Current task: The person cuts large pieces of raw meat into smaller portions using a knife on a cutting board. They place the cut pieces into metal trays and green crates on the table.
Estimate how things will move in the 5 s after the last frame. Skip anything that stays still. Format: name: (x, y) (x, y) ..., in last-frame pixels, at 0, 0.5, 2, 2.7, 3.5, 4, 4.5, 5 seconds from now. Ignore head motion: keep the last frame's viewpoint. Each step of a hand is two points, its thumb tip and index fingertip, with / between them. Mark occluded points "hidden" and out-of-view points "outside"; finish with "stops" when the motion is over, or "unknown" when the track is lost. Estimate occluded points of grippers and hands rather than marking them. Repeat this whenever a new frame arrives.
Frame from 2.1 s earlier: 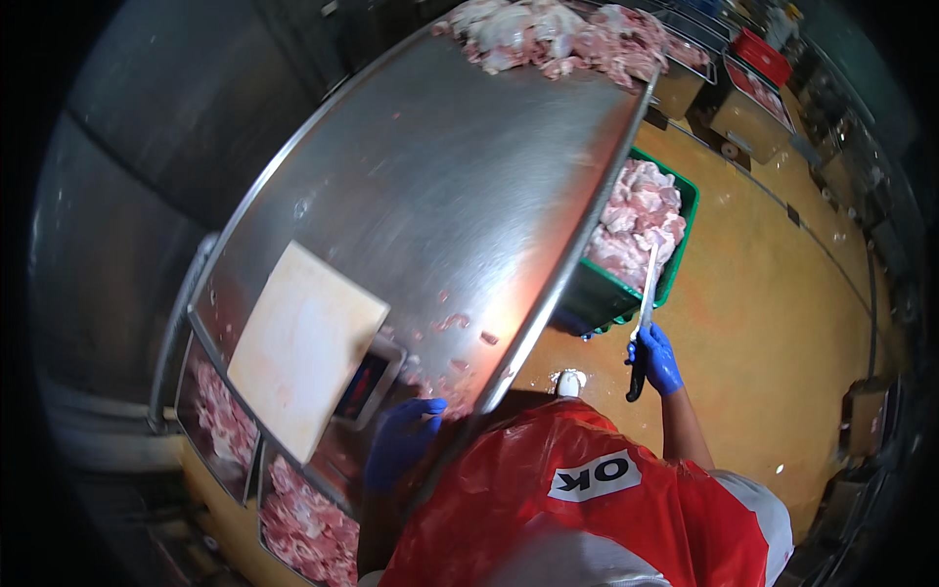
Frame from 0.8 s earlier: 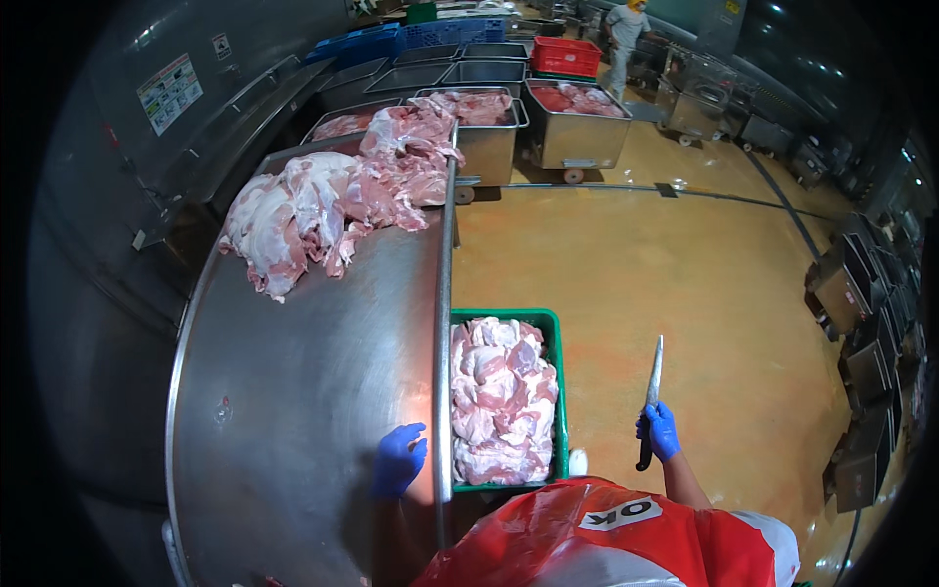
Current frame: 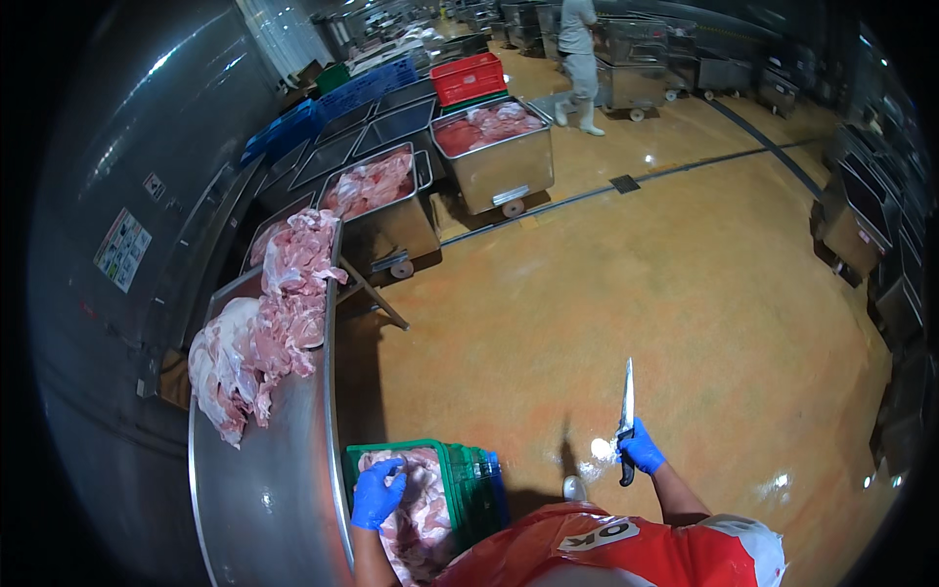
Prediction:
black-handled butcher knife: (627, 420) (563, 332) (270, 272) (240, 295) (248, 318) (246, 392) (210, 363) (237, 388)
large pork cut with white fat and pink patches: (244, 349) (244, 349) (244, 349) (255, 354) (249, 382) (269, 468) (287, 504) (280, 514)
large pork cut covered in white fat: (216, 382) (216, 382) (216, 382) (216, 382) (216, 382) (216, 382) (242, 403) (245, 432)
left hand: (403, 477)/(399, 464) (383, 431)/(379, 428) (284, 402)/(264, 412) (260, 362)/(241, 361) (252, 444)/(247, 447) (280, 543)/(273, 545) (305, 484)/(299, 515) (302, 487)/(288, 513)
right hand: (619, 444)/(622, 426) (554, 349)/(563, 346) (250, 275)/(253, 278) (231, 306)/(235, 312) (242, 326)/(240, 328) (240, 408)/(240, 403) (210, 368)/(216, 374) (234, 397)/(234, 396)

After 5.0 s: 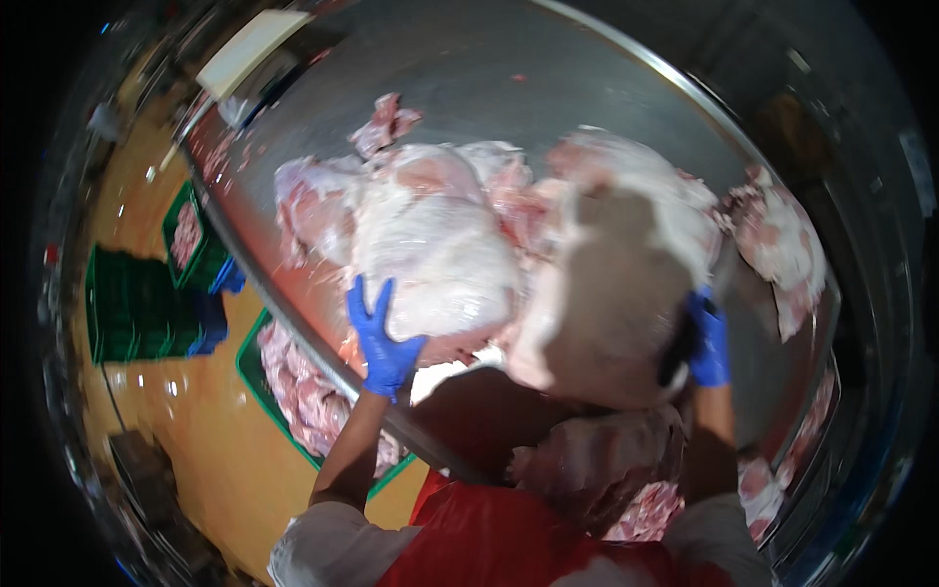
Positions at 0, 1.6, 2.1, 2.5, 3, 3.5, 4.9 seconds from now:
black-handled butcher knife: (691, 326) (649, 438) (674, 338) (732, 574) (734, 567) (700, 567) (826, 306)
large pork cut with white fat and pink patches: (411, 249) (294, 146) stops
large pork cut covered in white fat: (616, 271) (471, 36) stops
large lean red pork cut: (599, 462) (589, 384) (525, 219) (416, 150) stops
large pink pork cut with silvery membrane: (690, 514) (690, 514) (690, 514) (690, 514) (750, 540) (708, 514) (448, 377)
left hand: (423, 336)/(389, 283) (532, 419)/(529, 364) (474, 267)/(457, 218) (706, 422)/(725, 406) (756, 483)/(753, 474) (721, 476)/(731, 453) (571, 247)/(590, 208)
right hand: (687, 300)/(687, 303) (647, 420)/(648, 403) (672, 330)/(674, 324) (735, 563)/(736, 559) (732, 562)/(725, 563) (694, 562)/(695, 557) (819, 293)/(815, 303)

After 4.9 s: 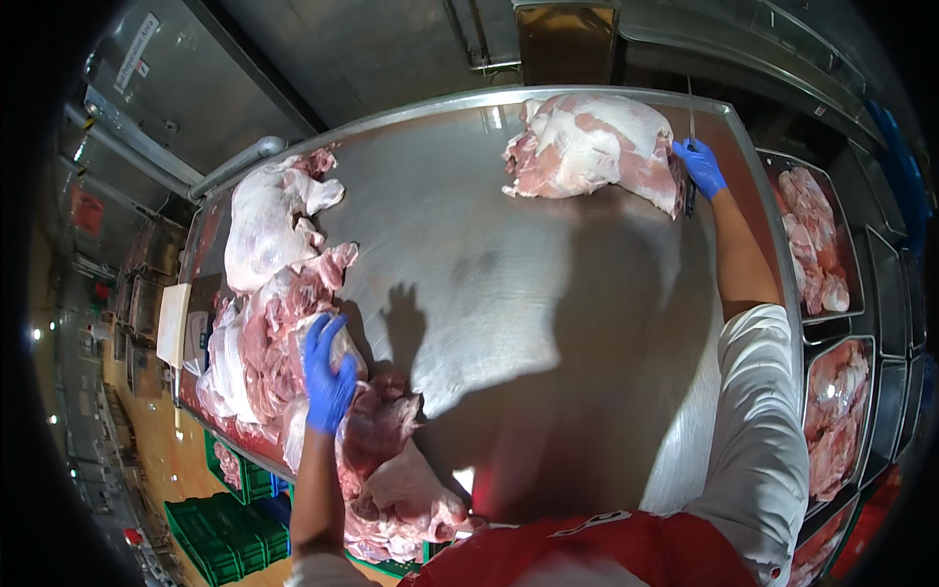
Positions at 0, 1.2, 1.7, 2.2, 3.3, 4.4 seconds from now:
black-handled butcher knife: (691, 145) (630, 277) (489, 311) (572, 516) (319, 559) (224, 501)
large pink pork cut with silvery membrane: (384, 470) (353, 463) stops
rounded pork cut with patchy fat: (599, 147) (551, 244) (383, 286) (393, 263) stops
left hand: (347, 355)/(339, 323) (511, 310)/(489, 288) (358, 444)/(344, 414) outside outside (219, 509)/(219, 505)
right hand: (670, 143)/(679, 154) (609, 293)/(616, 288) (441, 268)/(458, 273) (535, 502)/(551, 501) (333, 569)/(335, 567) (226, 508)/(230, 508)

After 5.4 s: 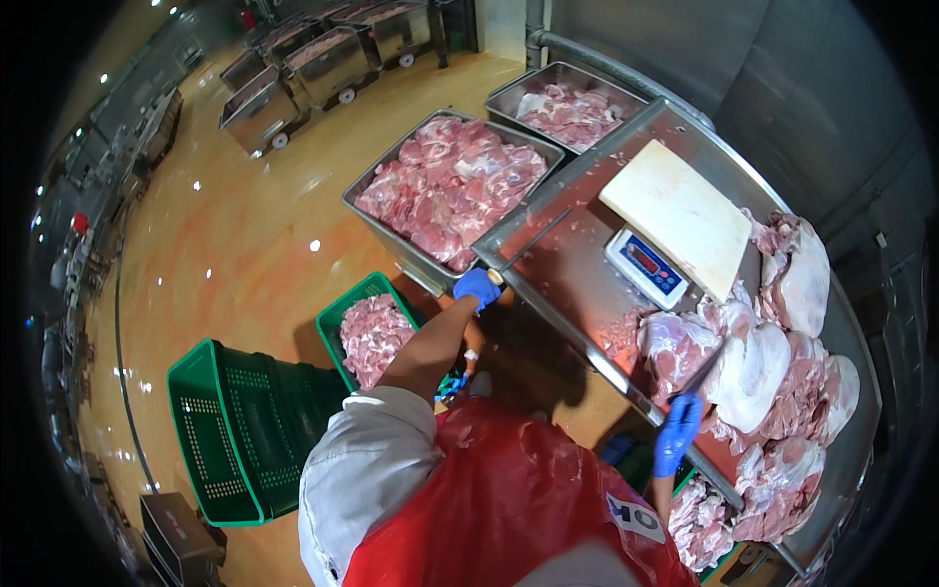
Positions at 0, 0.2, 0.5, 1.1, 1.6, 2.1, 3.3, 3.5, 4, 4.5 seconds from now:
black-handled butcher knife: (695, 382) (712, 375) (617, 322) (748, 276) (545, 333) (697, 297) (625, 299) (596, 315) (575, 322) (624, 312)
honing steel with cream handle: (525, 247) (501, 299) (555, 294) (572, 269) (558, 272) (611, 298) (588, 259) (500, 230) (582, 272) (579, 246)
left hand: (497, 292)/(484, 283) (478, 336)/(474, 328) (491, 309)/(488, 300) (486, 286)/(481, 274) (517, 363)/(518, 367) (530, 369)/(533, 362) (486, 285)/(480, 263) (471, 323)/(474, 320) (519, 365)/(517, 364) (499, 264)/(494, 255)
right hand: (682, 399)/(679, 402) (691, 385)/(689, 384) (618, 330)/(617, 335) (720, 264)/(711, 264) (570, 341)/(565, 318) (677, 307)/(698, 291) (651, 325)/(651, 319) (593, 338)/(602, 309) (587, 317)/(590, 304) (632, 310)/(633, 315)

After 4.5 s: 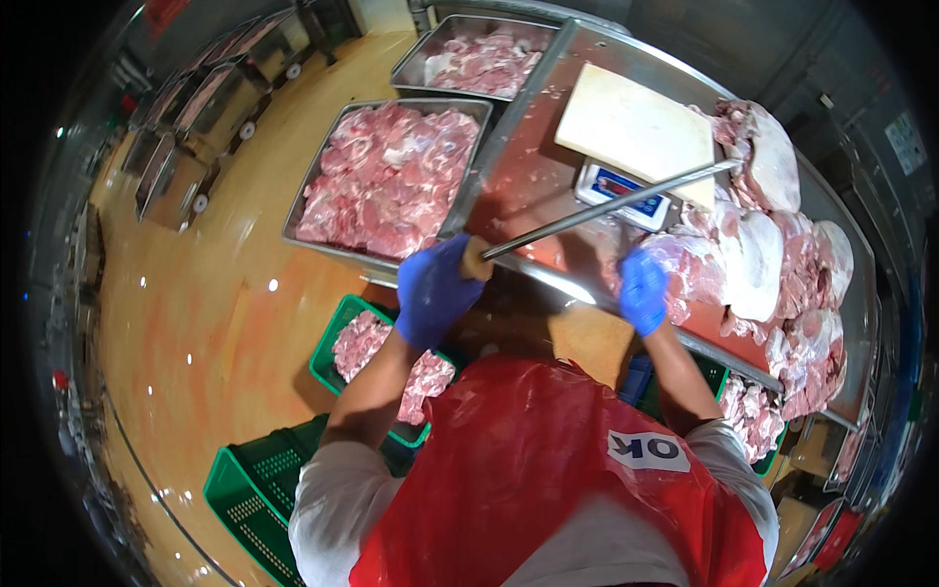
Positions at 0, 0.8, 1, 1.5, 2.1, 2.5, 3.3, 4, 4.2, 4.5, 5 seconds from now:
black-handled butcher knife: (628, 257) (655, 199) (682, 237) (579, 303) (710, 389) (749, 325) (760, 311) (854, 264) (796, 227) (776, 309) (730, 303)
honing steel with cream handle: (580, 217) (535, 245) (503, 243) (483, 161) (478, 227) (518, 210) stops
large pork cut with white fat and pink patches: (719, 267) (719, 267) (719, 267) (719, 267) (719, 267) (740, 261) (749, 266) (841, 259) (790, 228) (720, 248) (703, 244)
left hand: (486, 258)/(477, 250) (489, 338)/(488, 335) (446, 295)/(441, 286) (411, 248)/(397, 235) (455, 279)/(443, 275) (695, 266)/(704, 247) (762, 221)/(746, 234) (831, 212)/(836, 223) (776, 202)/(780, 213) (714, 257)/(707, 246) (702, 225)/(696, 198)
right hand: (636, 253)/(637, 257) (639, 252)/(648, 228) (669, 253)/(670, 246) (597, 299)/(600, 296) (701, 396)/(691, 403) (742, 335)/(734, 334) (755, 313)/(751, 312) (844, 271)/(837, 271) (795, 237)/(791, 236) (775, 310)/(768, 316) (729, 307)/(722, 314)

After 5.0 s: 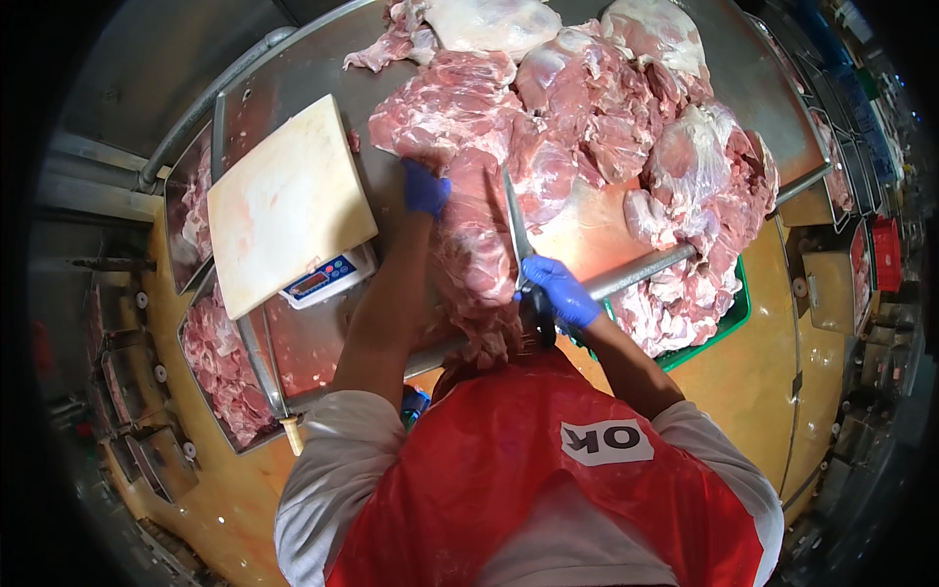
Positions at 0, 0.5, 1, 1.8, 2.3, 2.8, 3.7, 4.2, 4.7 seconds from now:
black-handled butcher knife: (524, 257) (535, 162) (586, 203) (589, 214) (579, 223) (571, 157) (621, 225) (651, 238) (487, 206)
large pork cut with white fat and pink patches: (472, 183) (465, 188) (506, 198) (487, 208) (470, 213) (466, 218) (503, 243) (532, 195) (512, 186)
left hand: (449, 173)/(421, 151) (497, 268)/(444, 209) (458, 243)/(480, 186) (419, 333)/(373, 309) (455, 318)/(436, 289) (481, 255)/(488, 253) (467, 270)/(414, 242) (474, 205)/(446, 171) (466, 216)/(441, 207)
right hand: (524, 265)/(521, 279) (535, 162)/(534, 171) (584, 200)/(576, 212) (584, 211)/(581, 223) (578, 189)/(573, 200) (573, 165)/(568, 159) (618, 234)/(624, 243) (651, 239)/(649, 240) (506, 223)/(503, 206)

